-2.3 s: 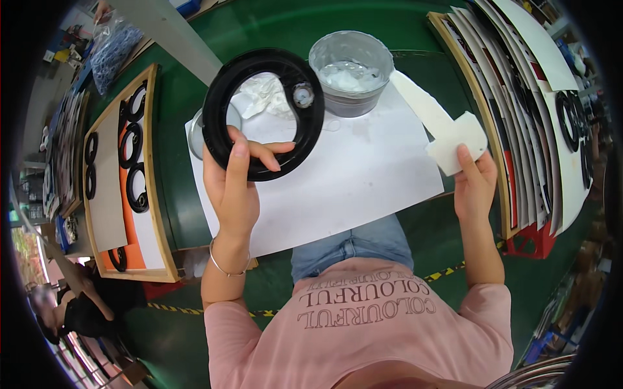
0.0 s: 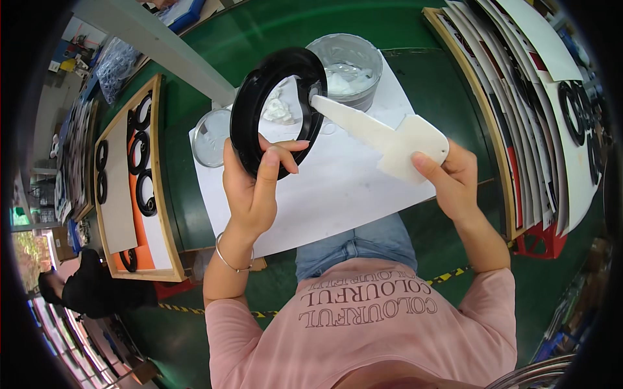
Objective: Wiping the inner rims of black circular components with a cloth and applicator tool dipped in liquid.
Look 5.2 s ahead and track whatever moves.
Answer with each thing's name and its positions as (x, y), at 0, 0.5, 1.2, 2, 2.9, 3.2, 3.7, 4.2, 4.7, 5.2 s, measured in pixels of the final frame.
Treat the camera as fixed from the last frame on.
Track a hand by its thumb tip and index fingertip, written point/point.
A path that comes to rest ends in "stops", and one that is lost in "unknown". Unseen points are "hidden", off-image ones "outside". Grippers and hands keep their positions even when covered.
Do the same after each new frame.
black plastic ring: (278, 113) (268, 110) (327, 90) (251, 108) (272, 115) (272, 119) (268, 120) (258, 118) (260, 124) (259, 123)
white flat applicator spatula: (387, 139) (419, 108) (470, 92) (395, 63) (403, 112) (402, 127) (406, 126) (391, 134) (382, 140) (399, 132)
left hand: (269, 150)/(269, 143) (240, 137)/(248, 129) (261, 103)/(285, 93) (223, 134)/(229, 119) (218, 119)/(243, 107) (217, 120)/(243, 108) (222, 123)/(243, 112) (222, 129)/(238, 116) stops
right hand: (417, 161)/(409, 144) (444, 131)/(446, 112) (491, 117)/(500, 102) (415, 60)/(399, 22) (443, 121)/(444, 115) (439, 137)/(438, 130) (435, 148)/(430, 137) (423, 153)/(417, 142) (420, 160)/(414, 152) (433, 151)/(427, 136)

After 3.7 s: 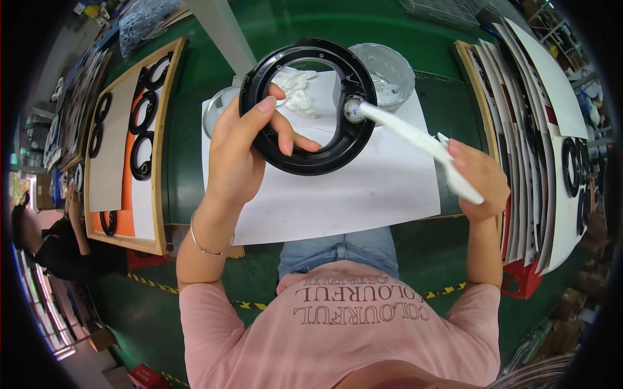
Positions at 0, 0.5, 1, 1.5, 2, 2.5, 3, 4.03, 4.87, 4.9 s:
black plastic ring: (309, 107) (301, 103) (302, 109) (301, 108) (294, 105) (295, 103) (304, 105) (281, 105) (290, 101) (292, 102)
white flat applicator spatula: (428, 146) (413, 150) (403, 153) (421, 150) (411, 144) (403, 145) (399, 151) (436, 95) (436, 75) (441, 78)
left hand: (263, 97)/(284, 93) (263, 103)/(279, 96) (255, 101)/(277, 95) (259, 104)/(279, 97) (260, 107)/(277, 99) (269, 110)/(281, 98) (287, 125)/(291, 114) (249, 118)/(259, 109) (255, 108)/(267, 100) (257, 105)/(270, 98)
right hand: (449, 171)/(448, 160) (438, 173)/(436, 162) (433, 179)/(431, 171) (448, 174)/(447, 159) (436, 169)/(436, 156) (427, 170)/(427, 156) (414, 174)/(415, 157) (462, 93)/(464, 67) (458, 68)/(458, 45) (465, 81)/(469, 56)

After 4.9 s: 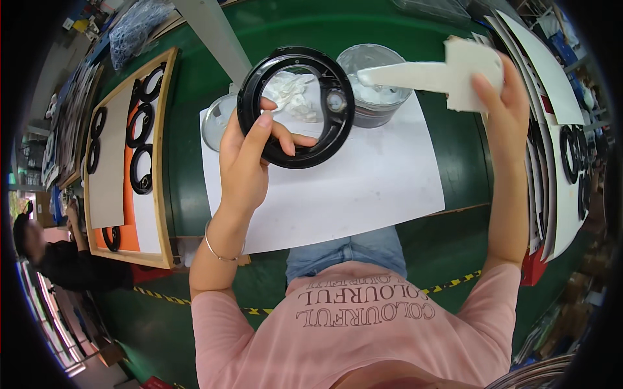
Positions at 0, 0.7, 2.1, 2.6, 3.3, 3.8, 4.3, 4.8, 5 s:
black plastic ring: (296, 107) (324, 116) (291, 115) (285, 112) (311, 113) (310, 110) (303, 109) (296, 104) (298, 106)
white flat applicator spatula: (443, 76) (419, 164) (429, 104) (457, 131) (427, 129) (409, 145) (414, 135) (444, 124) (423, 129)
left hand: (261, 113)/(273, 104) (275, 107)/(297, 102) (262, 126)/(271, 117) (253, 124)/(263, 116) (289, 134)/(295, 124) (288, 132)/(293, 122) (280, 131)/(284, 120) (264, 123)/(273, 111) (266, 124)/(274, 113)
right hand: (467, 79)/(469, 53) (443, 194)/(451, 199) (446, 122)/(447, 105) (470, 164)/(469, 146) (453, 149)/(456, 132) (452, 166)/(438, 152) (448, 155)/(440, 141) (476, 150)/(482, 137) (452, 151)/(454, 137)

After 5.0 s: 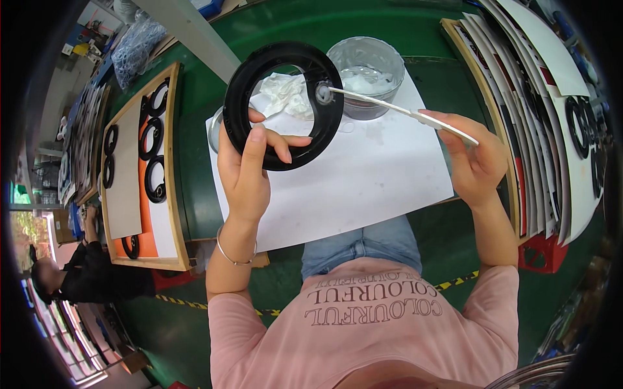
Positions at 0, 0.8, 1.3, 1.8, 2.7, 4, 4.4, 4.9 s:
black plastic ring: (283, 106) (291, 109) (275, 114) (278, 116) (295, 111) (292, 109) (291, 109) (274, 126)
white flat applicator spatula: (409, 113) (400, 120) (417, 83) (437, 127) (392, 135) (416, 117) (416, 117) (414, 70)
left hand: (255, 126)/(263, 115) (274, 135)/(276, 128) (246, 130)/(254, 122) (250, 132)/(258, 122) (275, 132)/(279, 122) (266, 132)/(273, 119) (258, 126)/(268, 116) (245, 144)/(252, 135)
right hand: (442, 131)/(441, 117) (428, 131)/(424, 112) (440, 95)/(436, 82) (460, 158)/(453, 141) (440, 156)/(421, 145) (450, 130)/(451, 113) (449, 136)/(449, 120) (435, 64)/(433, 42)

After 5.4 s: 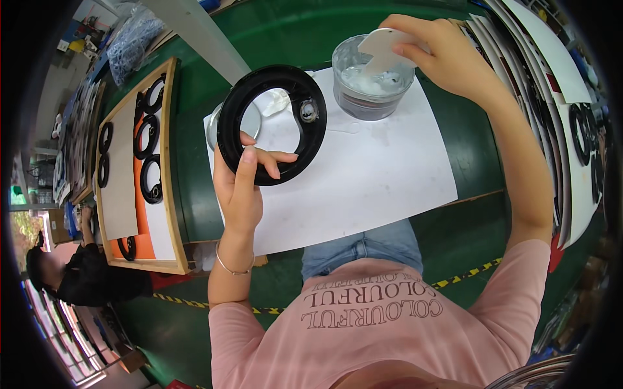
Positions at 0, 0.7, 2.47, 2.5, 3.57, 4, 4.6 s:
black plastic ring: (272, 124) (304, 104) (298, 116) (301, 116) stops
white flat applicator spatula: (386, 53) (462, 91) (465, 119) (462, 119) (422, 143) (407, 154) (418, 143)
left hand: (246, 147)/(254, 138) (265, 112)/(279, 103) (265, 127)/(275, 120) (267, 127)/(277, 120) (267, 124)/(279, 116) (268, 124)/(280, 116) (281, 131)/(287, 122)
right hand: (400, 45)/(386, 26) (491, 108)/(497, 85) (494, 142)/(489, 130) (490, 144)/(485, 132) (443, 176)/(444, 161) (435, 183)/(432, 173) (446, 164)/(448, 147)

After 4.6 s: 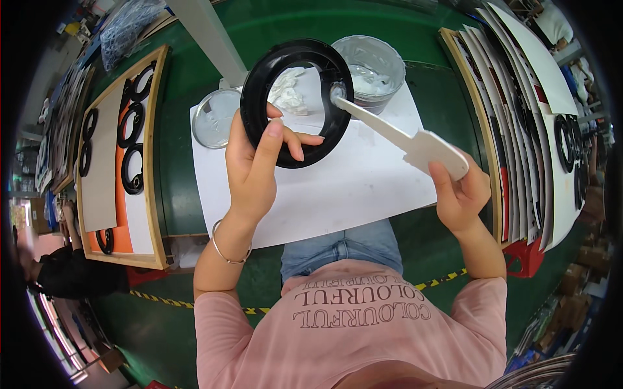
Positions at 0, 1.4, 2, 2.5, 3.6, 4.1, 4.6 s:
black plastic ring: (297, 103) (296, 118) (300, 115) (301, 114) (296, 112) (298, 111) hidden
white flat applicator spatula: (407, 142) (415, 137) (410, 138) (404, 138) (395, 150) stops
left hand: (273, 121)/(280, 113) (275, 139)/(280, 133) (280, 137)/(284, 130) (278, 133)/(283, 126) (264, 126)/(274, 117) (267, 123)/(277, 114) unknown
right hand: (434, 164)/(437, 147) (441, 153)/(445, 133) (433, 158)/(440, 140) (432, 161)/(437, 145) (413, 183)/(412, 172) (416, 183)/(415, 176) (417, 184)/(416, 176)

